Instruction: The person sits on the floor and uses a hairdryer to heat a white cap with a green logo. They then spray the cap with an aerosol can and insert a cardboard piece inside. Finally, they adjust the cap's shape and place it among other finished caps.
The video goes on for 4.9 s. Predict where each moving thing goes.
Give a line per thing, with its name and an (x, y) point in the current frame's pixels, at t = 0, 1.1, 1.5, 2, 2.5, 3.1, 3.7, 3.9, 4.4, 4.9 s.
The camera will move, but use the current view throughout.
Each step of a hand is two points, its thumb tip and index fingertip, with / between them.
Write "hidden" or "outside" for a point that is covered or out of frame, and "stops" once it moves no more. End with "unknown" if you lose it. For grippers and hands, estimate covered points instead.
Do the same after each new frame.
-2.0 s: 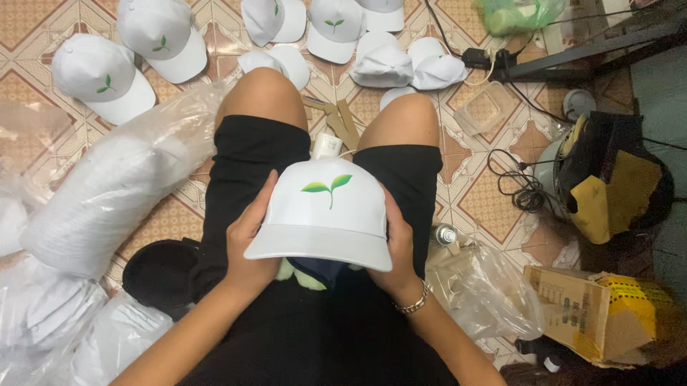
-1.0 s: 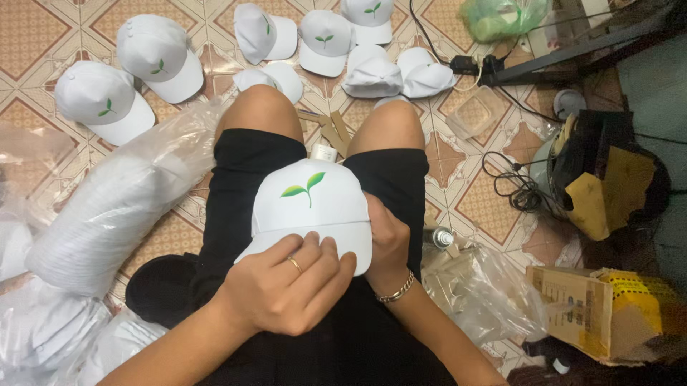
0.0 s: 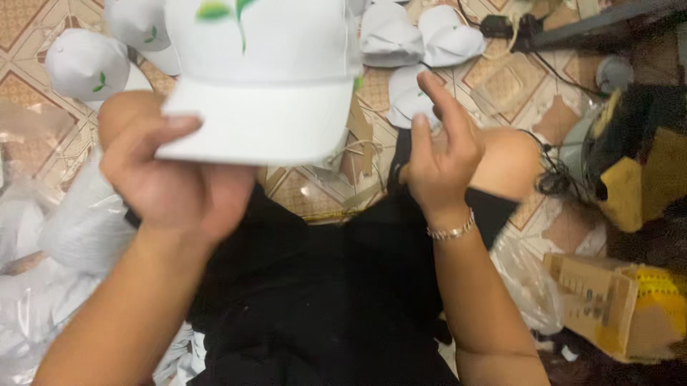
white cap with green sprout logo: (258, 59) outside outside outside outside outside outside outside outside outside
white handheld steamer (hairdryer-like): hidden (321, 132) outside outside outside outside outside outside outside outside
left hand: (182, 120)/(236, 55) (170, 29)/outside outside outside outside outside outside outside outside outside
right hand: (415, 122)/(425, 90) (334, 146)/(332, 141) (464, 32)/outside outside outside outside outside outside outside outside

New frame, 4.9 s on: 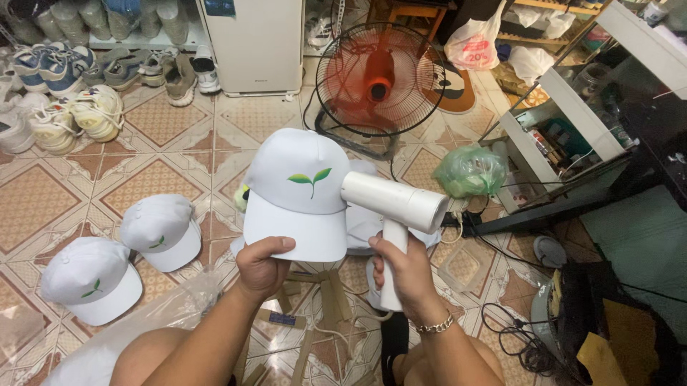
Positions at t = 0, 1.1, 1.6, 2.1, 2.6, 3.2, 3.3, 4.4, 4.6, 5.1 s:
white cap with green sprout logo: (296, 194) (298, 200) (304, 215) (300, 219) (303, 223) (298, 216) (299, 214) (289, 198) stops
white handheld steamer (hairdryer-like): (394, 208) (403, 212) (420, 202) (406, 216) (412, 204) (398, 219) (397, 217) (375, 224) (389, 209) (384, 221)
left hand: (285, 241)/(295, 206) (268, 246)/(290, 220) (263, 256)/(289, 234) (265, 256)/(287, 239) (266, 261)/(289, 244) (265, 255)/(291, 228) (268, 255)/(292, 228) (275, 248)/(292, 214) (278, 248)/(289, 209) (265, 246)/(284, 202)
right hand: (370, 244)/(375, 245) (388, 250)/(397, 238) (410, 248)/(415, 236) (407, 257)/(412, 239) (404, 248)/(408, 235) (397, 259)/(403, 237) (396, 256)/(402, 237) (364, 258)/(372, 247) (368, 248)/(371, 247) (368, 257)/(373, 255)

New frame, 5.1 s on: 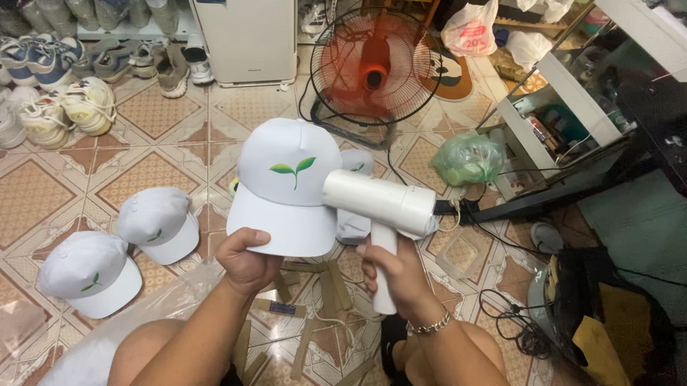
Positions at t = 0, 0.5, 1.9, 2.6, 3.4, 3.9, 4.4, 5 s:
white handheld steamer (hairdryer-like): (380, 208) (394, 197) (440, 187) (391, 209) (406, 195) (400, 197) (379, 206) (390, 203)
left hand: (260, 235)/(278, 190) (253, 226)/(274, 183) (254, 225)/(279, 180) (258, 237)/(275, 189) (278, 242)/(292, 213) (290, 238)/(296, 241) (271, 234)/(283, 195) (276, 238)/(290, 207)
right hand: (364, 244)/(369, 242) (368, 232)/(374, 231) (399, 227)/(404, 223) (372, 248)/(376, 240) (381, 232)/(385, 229) (377, 235)/(383, 228) (365, 245)/(369, 242) (369, 243)/(374, 237)

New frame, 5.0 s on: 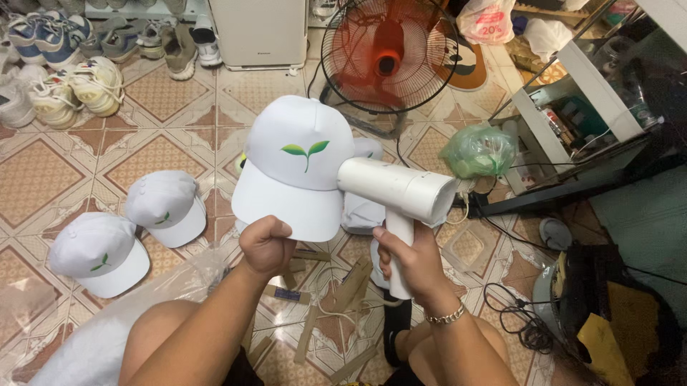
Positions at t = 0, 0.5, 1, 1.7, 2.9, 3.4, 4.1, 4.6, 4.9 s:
white cap with green sprout logo: (294, 168) (303, 174) (308, 168) (332, 197) (327, 201) (317, 231) (345, 196) (345, 199) (345, 203)
white handheld steamer (hairdryer-like): (397, 195) (403, 193) (426, 189) (396, 210) (383, 220) (437, 187) (408, 193) stops
left hand: (281, 226)/(296, 196) (303, 231)/(301, 240) (305, 221)/(307, 218) (309, 237)/(332, 205) (311, 242)/(332, 209) (298, 224)/(289, 199) (324, 220)/(333, 189) (320, 224)/(334, 194) (318, 223)/(333, 194)
right hand: (375, 235)/(380, 229) (377, 232)/(383, 227) (399, 230)/(410, 224) (392, 249)/(393, 224) (390, 253)/(391, 227) (415, 225)/(423, 216) (395, 233)/(400, 220) (397, 236)/(400, 221) (405, 239)/(406, 218)

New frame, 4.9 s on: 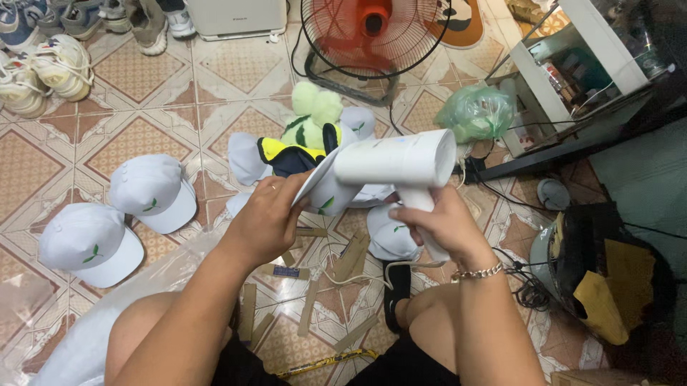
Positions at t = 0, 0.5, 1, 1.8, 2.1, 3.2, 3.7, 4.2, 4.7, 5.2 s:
white cap with green sprout logo: (328, 179) (328, 173) (322, 165) (309, 156) (308, 157) (322, 174) (316, 154) (312, 147) (282, 143) (281, 142)
white handheld steamer (hairdryer-like): (396, 165) (409, 161) (404, 168) (414, 159) (412, 159) (453, 133) (441, 146) (441, 145) (378, 168) (392, 158)
left hand: (302, 203)/(314, 171) (304, 195)/(306, 171) (299, 193)/(298, 170) (276, 179)/(270, 159) (277, 180)/(271, 160) (243, 165)/(275, 155) (237, 181)/(265, 154) (255, 160)/(270, 152) (254, 160)/(265, 151) (249, 159)/(261, 151)
right hand: (396, 213)/(397, 190) (400, 212)/(404, 192) (398, 215)/(402, 198) (402, 207)/(406, 188) (403, 205)/(407, 184) (425, 157)/(414, 157) (405, 165)/(386, 159) (405, 166)/(402, 167) (365, 208)/(376, 186) (379, 208)/(387, 190)

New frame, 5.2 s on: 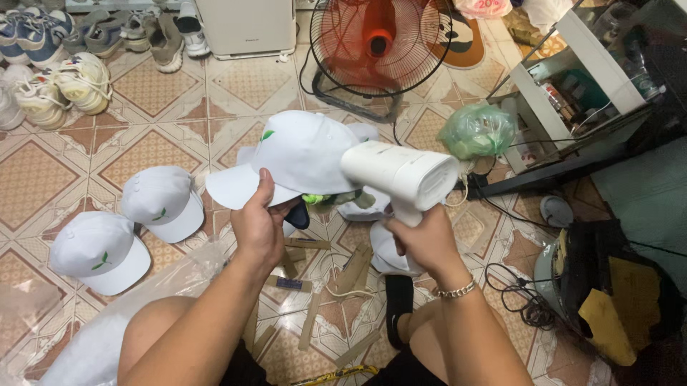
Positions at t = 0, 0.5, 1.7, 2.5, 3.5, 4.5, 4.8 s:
white handheld steamer (hairdryer-like): (399, 177) (404, 176) (378, 204) (400, 190) (390, 194) (405, 183) (394, 190)
left hand: (263, 172)/(275, 165) (261, 171)/(272, 163) (268, 171)/(273, 165) (266, 171)/(272, 162) (263, 168)/(261, 156) stops
right hand: (385, 225)/(394, 208) (387, 223)/(395, 208) (377, 243)/(387, 210) (388, 234)/(398, 215) (387, 242)/(395, 218) (387, 229)/(396, 211) (382, 234)/(390, 209)

